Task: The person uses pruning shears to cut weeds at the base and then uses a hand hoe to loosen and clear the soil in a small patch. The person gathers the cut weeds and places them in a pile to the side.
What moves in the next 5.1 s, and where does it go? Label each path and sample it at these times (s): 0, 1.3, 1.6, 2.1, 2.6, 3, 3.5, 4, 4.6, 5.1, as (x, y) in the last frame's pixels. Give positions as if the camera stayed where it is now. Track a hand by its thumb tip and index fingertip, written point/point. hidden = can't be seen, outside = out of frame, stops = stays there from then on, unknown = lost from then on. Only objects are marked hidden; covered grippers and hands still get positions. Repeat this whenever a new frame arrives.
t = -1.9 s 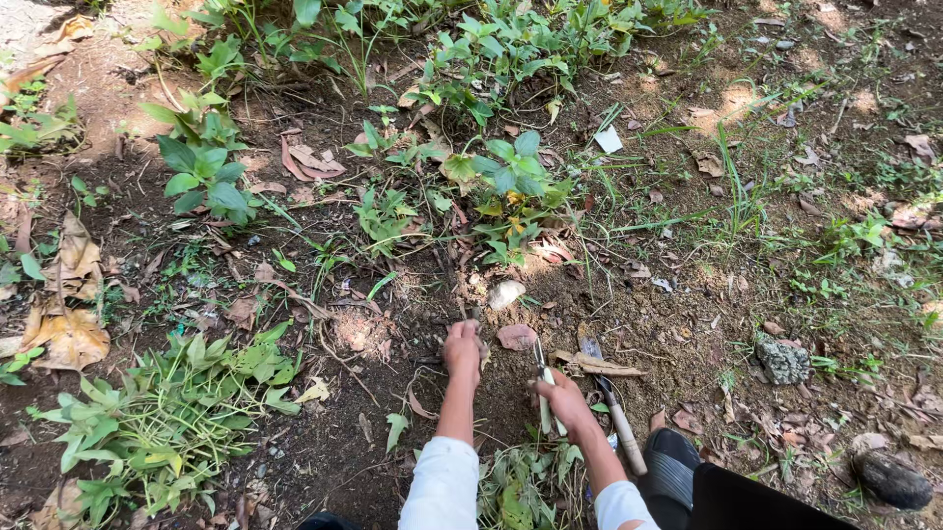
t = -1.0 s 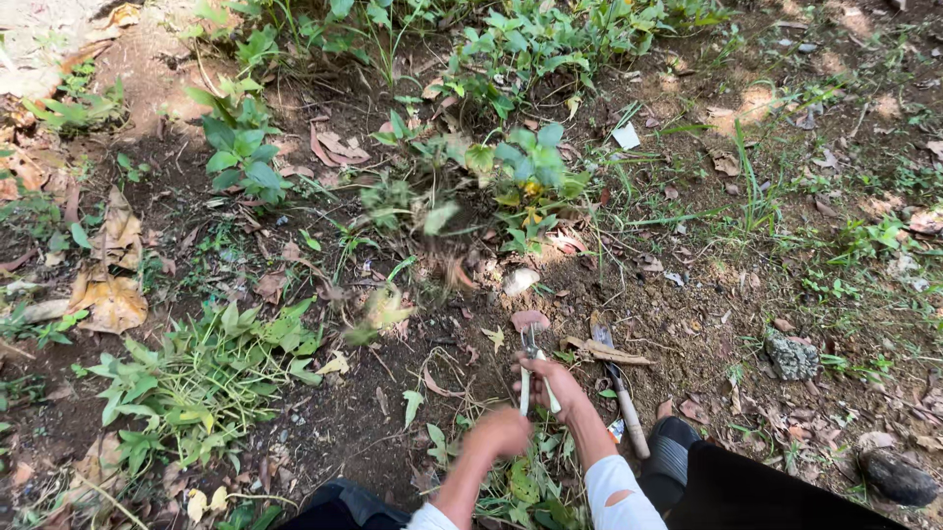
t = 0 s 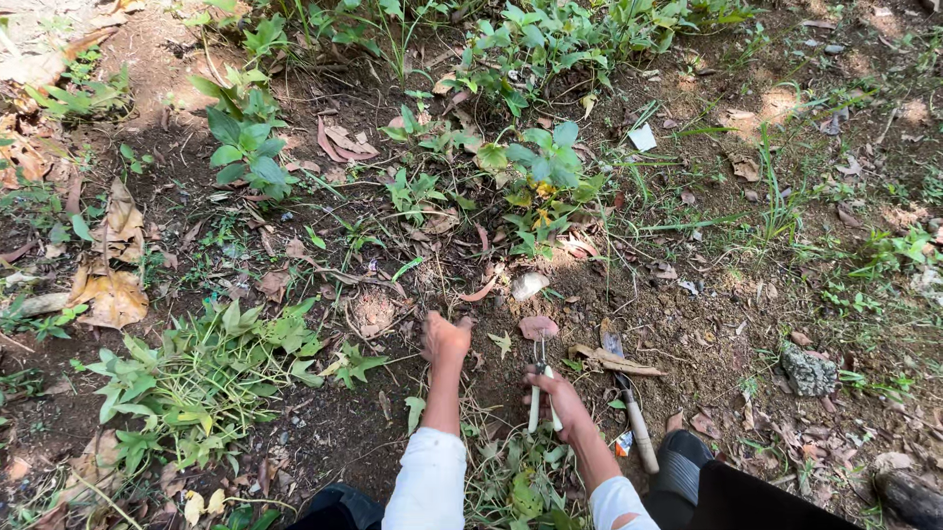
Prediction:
white-handled pruning shears: (541, 381) (562, 388) (553, 411) (548, 398) (540, 393) (527, 407) (510, 389) (505, 395) (512, 392) (549, 415)
long thin vine with a few leaves: (395, 359) (461, 358) (458, 360) (457, 359) (451, 345) (415, 327) (438, 320) (438, 326) (433, 327) (440, 341)
left hand: (465, 317)/(452, 326) (498, 384)/(507, 373) (482, 401)/(496, 383) (481, 388)/(501, 394) (493, 382)/(496, 370) (463, 356)/(452, 336) (476, 361)/(467, 336) (475, 365)/(460, 335) (487, 377)/(477, 339) (480, 408)/(477, 412)
right hand: (534, 380)/(527, 369) (555, 403)/(548, 376) (550, 426)/(535, 407) (542, 415)/(528, 405) (531, 409)/(520, 393) (521, 432)/(512, 408) (505, 411)/(505, 380) (504, 416)/(513, 376) (512, 408)/(512, 383) (533, 425)/(531, 416)

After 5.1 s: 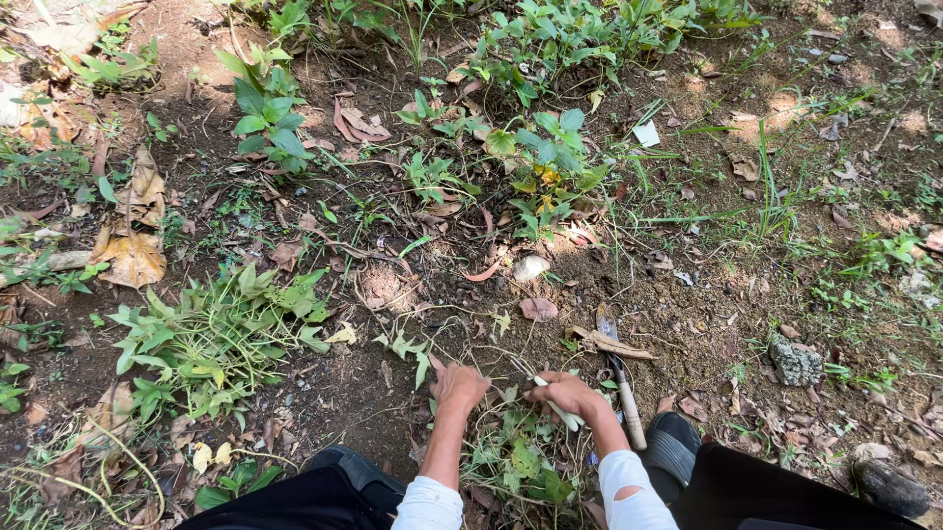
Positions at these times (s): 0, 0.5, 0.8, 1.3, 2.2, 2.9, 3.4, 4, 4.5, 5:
white-handled pruning shears: (545, 390) (546, 386) (556, 363) (544, 362) (537, 389) (590, 379) (621, 371) (571, 375) (503, 309) (476, 317)
wooden-handled hand hoe blade: (622, 380) (622, 380) (622, 380) (622, 380) (622, 380) (622, 380) hidden hidden (621, 365) (601, 348)
small tangle of cut vines: (519, 456) (519, 456) (519, 456) (519, 456) (519, 456) (517, 447) (524, 434) stops
long thin vine with a few leaves: (442, 317) (441, 315) (447, 308) (452, 245) hidden hidden hidden hidden hidden hidden
long tan strip of dry bark: (614, 344) (614, 344) (614, 344) (614, 344) (614, 344) (614, 344) (614, 344) (614, 344) (614, 344) (553, 336)
left hand: (478, 382)/(475, 387) (482, 316)/(484, 331) (501, 314)/(495, 315) (482, 301)/(478, 303) (416, 354)/(399, 340) (523, 505)/(521, 468) (552, 355)/(535, 348) (531, 351)/(524, 351) (469, 301)/(463, 289) (462, 322)/(468, 314)
right hand: (529, 398)/(527, 391) (533, 401)/(528, 398) (548, 383)/(537, 377) (535, 368)/(527, 367) (530, 372)/(525, 365) (570, 360)/(570, 357) (594, 336)/(582, 319) (621, 356)/(612, 353) (618, 403)/(634, 398) (617, 354)/(616, 352)

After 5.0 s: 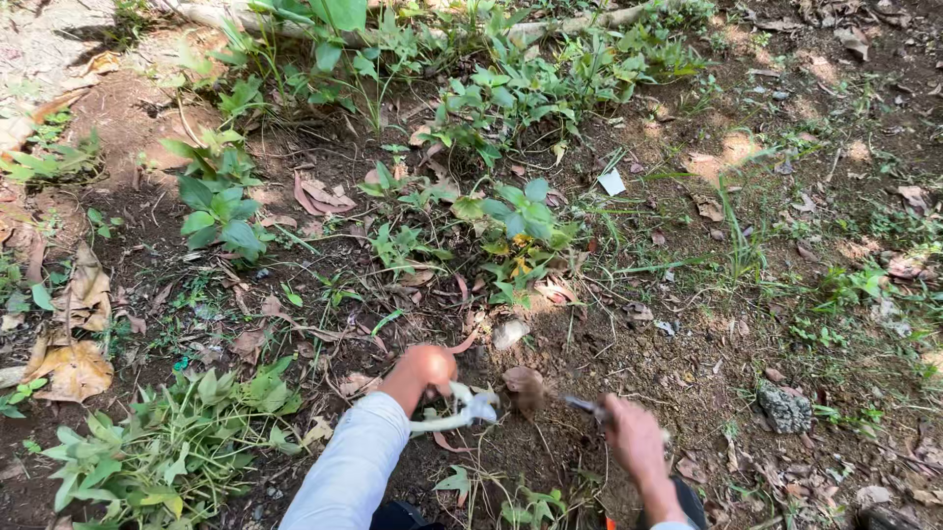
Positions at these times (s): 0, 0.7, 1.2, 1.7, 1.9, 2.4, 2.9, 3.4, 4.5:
white-handled pruning shears: (460, 411) (399, 407) (410, 417) (407, 433) (406, 434) (404, 468) stops
wooden-handled hand hoe blade: (589, 408) (534, 353) (474, 367) (423, 288) (429, 330) (404, 273) (449, 358) (481, 324) (338, 310)
pale rounded stone: (510, 334) (464, 356) (462, 364) stops
long tan strip of dry bark: (539, 397) (468, 409) stops
left hand: (446, 394)/(450, 382) (385, 380)/(383, 373) (381, 406)/(390, 408) (387, 424)/(395, 416) (388, 422)/(395, 417) (375, 322)/(361, 325) (402, 341)/(392, 326) (436, 364)/(423, 362) (341, 286)/(326, 275)
right hand: (606, 412)/(605, 409) (551, 374)/(558, 356) (506, 382)/(498, 363) (442, 306)/(439, 285) (461, 350)/(450, 328) (423, 292)/(424, 274) (475, 368)/(464, 357) (511, 330)/(509, 322) (360, 317)/(358, 327)

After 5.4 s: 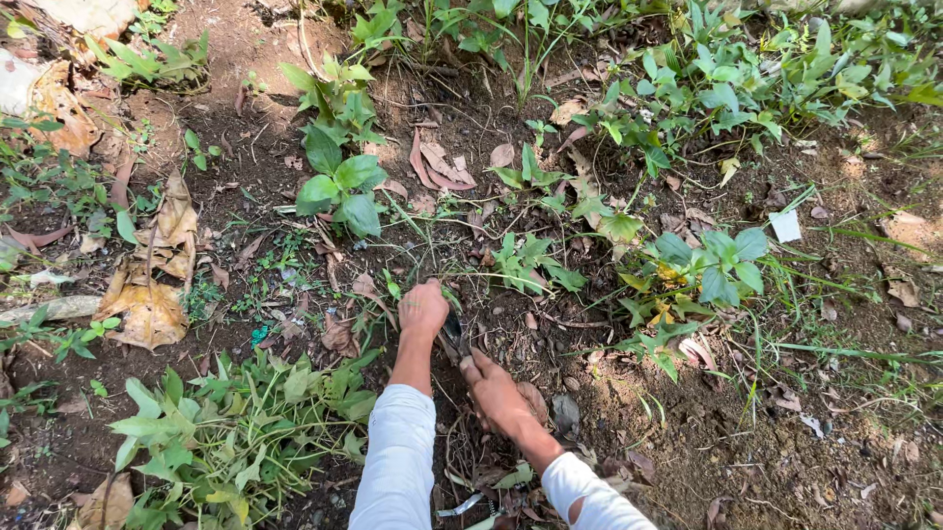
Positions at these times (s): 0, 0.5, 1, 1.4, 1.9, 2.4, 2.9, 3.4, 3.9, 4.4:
wooden-handled hand hoe blade: (463, 358) (568, 383) (494, 380) (473, 347) (474, 342) (628, 410) (460, 393) (416, 356) (509, 359) (602, 391)
small tuft of grass: (424, 280) (507, 419) hidden hidden hidden hidden hidden hidden hidden hidden
left hand: (432, 294)/(433, 294) (520, 403)/(508, 427) (439, 299)/(442, 283) (437, 284)/(440, 280) (429, 300)/(439, 293) (517, 423)/(521, 419) (402, 309)/(354, 280) (367, 309)/(372, 300) (529, 405)/(527, 413) (562, 454)/(519, 397)
right hand: (466, 364)/(469, 349) (575, 408)/(580, 388) (507, 382)/(492, 382) (475, 340)/(472, 349) (477, 352)/(481, 334) (643, 442)/(644, 416) (468, 406)/(467, 401) (422, 355)/(411, 361) (535, 414)/(539, 413) (604, 424)/(608, 401)

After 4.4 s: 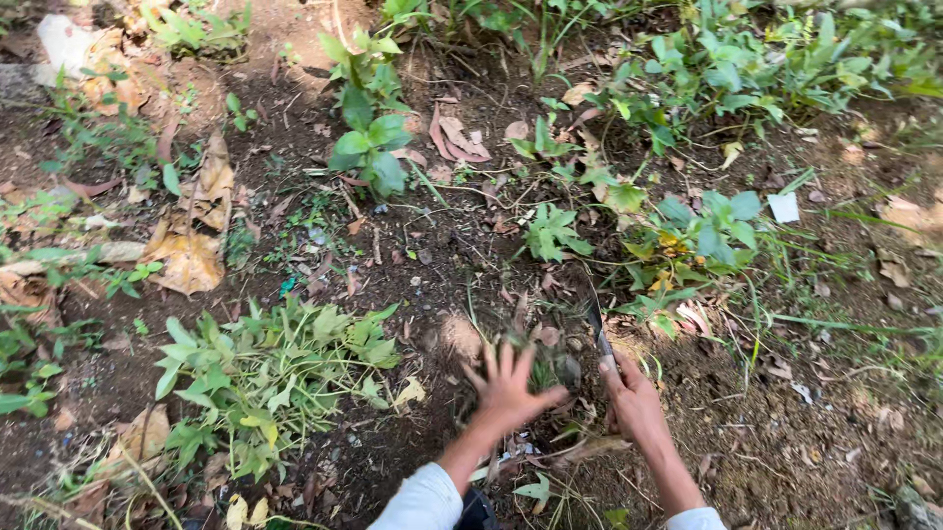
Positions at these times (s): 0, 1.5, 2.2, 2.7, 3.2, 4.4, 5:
wooden-handled hand hoe blade: (603, 342) (770, 464) (532, 363) (728, 453) (561, 527) (492, 389) (433, 352)
large pile of cut leafy vines: (273, 380) (273, 380) (273, 380) (273, 380) (273, 380) (273, 380) (207, 419)
left hand: (562, 392)/(526, 345) (533, 430)/(507, 402) (511, 417)/(502, 396) (542, 394)/(526, 376) (562, 407)/(529, 375) (412, 334)/(397, 314) (321, 343)/(304, 336)
right hand: (603, 369)/(608, 352) (815, 494)/(795, 489) (536, 387)/(542, 374) (707, 444)/(694, 445) outside (505, 417)/(506, 387) (441, 371)/(436, 351)

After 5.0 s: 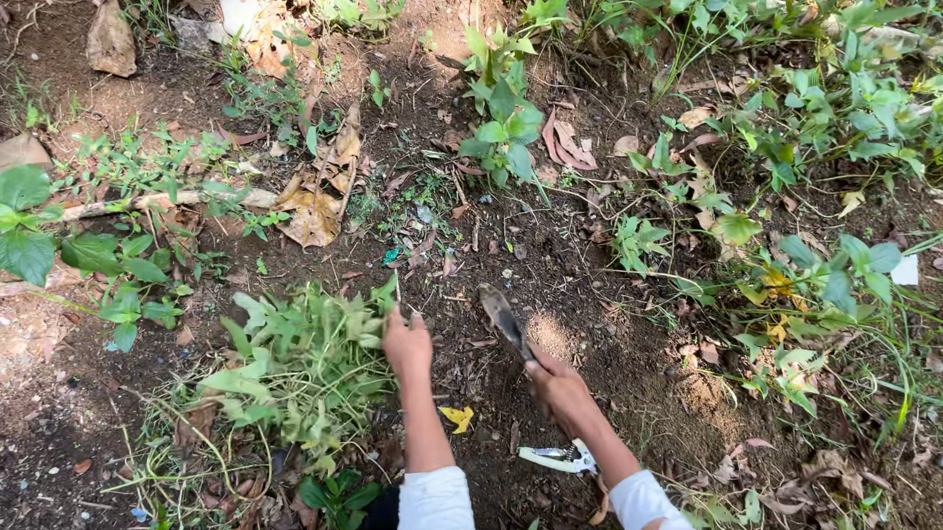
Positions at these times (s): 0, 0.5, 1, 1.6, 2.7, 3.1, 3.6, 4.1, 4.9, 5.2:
wooden-handled hand hoe blade: (523, 344) (488, 335) (494, 338) (509, 353) (490, 344) (491, 363) (484, 335) (490, 376) (495, 371) (501, 363)
left hand: (414, 315)/(398, 306) (449, 342)/(427, 320) (450, 326)/(451, 316) (450, 359)/(442, 317) (447, 377)/(438, 320) (444, 376)/(440, 320) (435, 375)/(440, 323) (445, 382)/(438, 322) stops
right hand: (530, 365)/(525, 344) (496, 350)/(492, 323) (527, 380)/(506, 340) (537, 385)/(523, 357) (496, 369)/(495, 339) (505, 391)/(500, 357) (491, 357)/(488, 337) (509, 407)/(500, 371) (523, 406)/(502, 367) (516, 382)/(507, 374)

